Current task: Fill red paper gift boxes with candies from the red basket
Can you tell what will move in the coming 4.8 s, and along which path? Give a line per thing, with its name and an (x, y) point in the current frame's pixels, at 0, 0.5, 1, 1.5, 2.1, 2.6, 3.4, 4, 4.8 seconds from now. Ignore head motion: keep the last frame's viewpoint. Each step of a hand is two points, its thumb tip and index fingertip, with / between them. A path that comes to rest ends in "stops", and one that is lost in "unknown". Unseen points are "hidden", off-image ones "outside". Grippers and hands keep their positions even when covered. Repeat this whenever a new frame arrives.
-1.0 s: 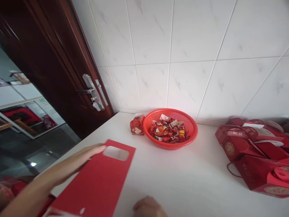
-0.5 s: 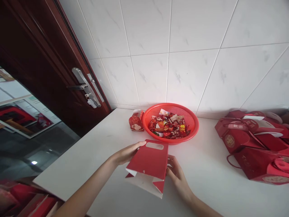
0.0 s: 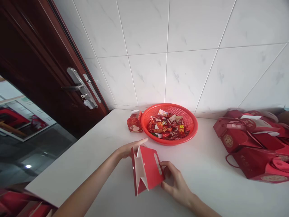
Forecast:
red paper gift box with window: (147, 169) (150, 163) (156, 165) (162, 158) stops
left hand: (150, 139)/(148, 152) (148, 149)/(150, 139) (153, 142)/(155, 146) (161, 137)/(165, 141) (163, 124)/(164, 125) (170, 138)/(170, 131) (164, 136)/(169, 133) (171, 119)/(174, 115) (173, 118)/(170, 121)
right hand: (159, 181)/(159, 168) (156, 192)/(156, 183) (162, 173)/(168, 181) (154, 184)/(158, 188) (149, 187)/(155, 187) (149, 187)/(154, 189) (156, 200)/(156, 205) (176, 119)/(175, 116) (176, 119)/(176, 118)

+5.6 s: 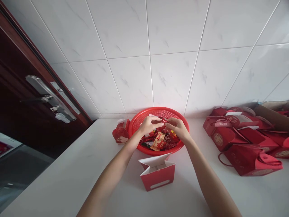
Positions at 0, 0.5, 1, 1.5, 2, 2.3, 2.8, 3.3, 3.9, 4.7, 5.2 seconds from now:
bunch of red wrapped candies: (165, 122) (165, 122) (164, 122) (165, 122) (165, 123) (165, 122) (164, 123) (174, 118) stops
left hand: (165, 125)/(163, 123) (166, 126)/(163, 127) (166, 128)/(164, 126) (166, 127)/(165, 126) (164, 124)/(163, 123) (166, 126)/(164, 127) (164, 122)/(163, 123) (154, 136)/(154, 134) (151, 144)/(151, 140) (155, 153)/(152, 146) (159, 135)/(161, 136)
right hand: (164, 122)/(165, 124) (166, 121)/(167, 124) (165, 122)/(166, 124) (167, 121)/(168, 123) (163, 125)/(166, 125) (165, 122)/(167, 123) (162, 125)/(167, 126) (171, 119)/(173, 119) stops

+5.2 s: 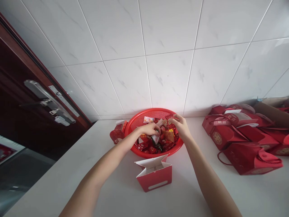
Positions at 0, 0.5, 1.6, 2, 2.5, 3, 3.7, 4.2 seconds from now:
left hand: (158, 135)/(160, 136) (153, 124)/(159, 121) (159, 121)/(162, 119) (163, 120)/(166, 115) (158, 123)/(161, 122) (145, 150)/(149, 139) (162, 124)/(154, 126) (165, 113)/(165, 118)

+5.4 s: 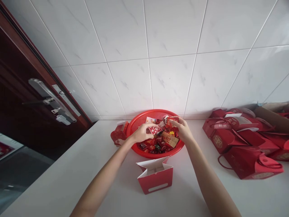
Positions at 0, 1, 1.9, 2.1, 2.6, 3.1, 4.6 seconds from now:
bunch of red wrapped candies: (172, 121) (171, 137) (171, 142) (170, 142) (174, 159) (163, 155) (169, 160)
red candy packet with white pattern: (154, 130) (146, 136) (147, 140) (145, 141) (133, 156) (145, 146) (147, 144)
left hand: (153, 137)/(159, 129) (152, 140)/(151, 125) (155, 146)/(154, 131) (154, 146)/(153, 129) (142, 159)/(146, 151) (149, 154)/(155, 144) (151, 153)/(154, 141)
right hand: (169, 119)/(169, 119) (170, 136)/(168, 129) (169, 140)/(169, 134) (167, 140)/(168, 135) (167, 163)/(167, 157) (154, 161)/(153, 158) (162, 145)/(165, 152)

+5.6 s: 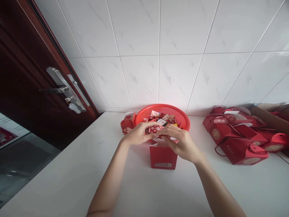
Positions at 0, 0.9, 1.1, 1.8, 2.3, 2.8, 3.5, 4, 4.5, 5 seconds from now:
red paper gift box with window: (163, 156) (163, 156) (163, 156) (163, 156) (164, 154) (164, 154) (164, 157) (164, 163) (161, 168) (163, 166)
red candy packet with white pattern: (154, 129) (159, 128) (161, 130) (161, 139) (161, 144) hidden hidden hidden hidden hidden
left hand: (158, 135)/(163, 127) (159, 134)/(165, 121) (159, 134)/(166, 122) (153, 137)/(158, 142) (155, 135)/(161, 137) (157, 135)/(162, 137) stops
right hand: (164, 136)/(155, 137) (166, 127)/(166, 122) (166, 129)/(164, 129) (169, 139)/(168, 141) (170, 141)/(165, 147) (169, 138)/(169, 147) (171, 145)/(172, 156) (153, 142)/(152, 138) unknown

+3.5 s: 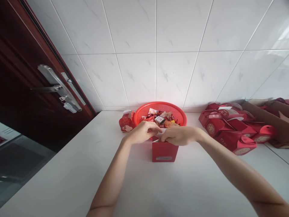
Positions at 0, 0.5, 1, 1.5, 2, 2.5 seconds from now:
left hand: (158, 131)/(163, 133) (157, 133)/(163, 134) (158, 131)/(163, 133) (161, 131)/(163, 132) (161, 132)/(164, 134) (160, 143)/(168, 126)
right hand: (170, 139)/(171, 150) (152, 138)/(152, 134) unknown

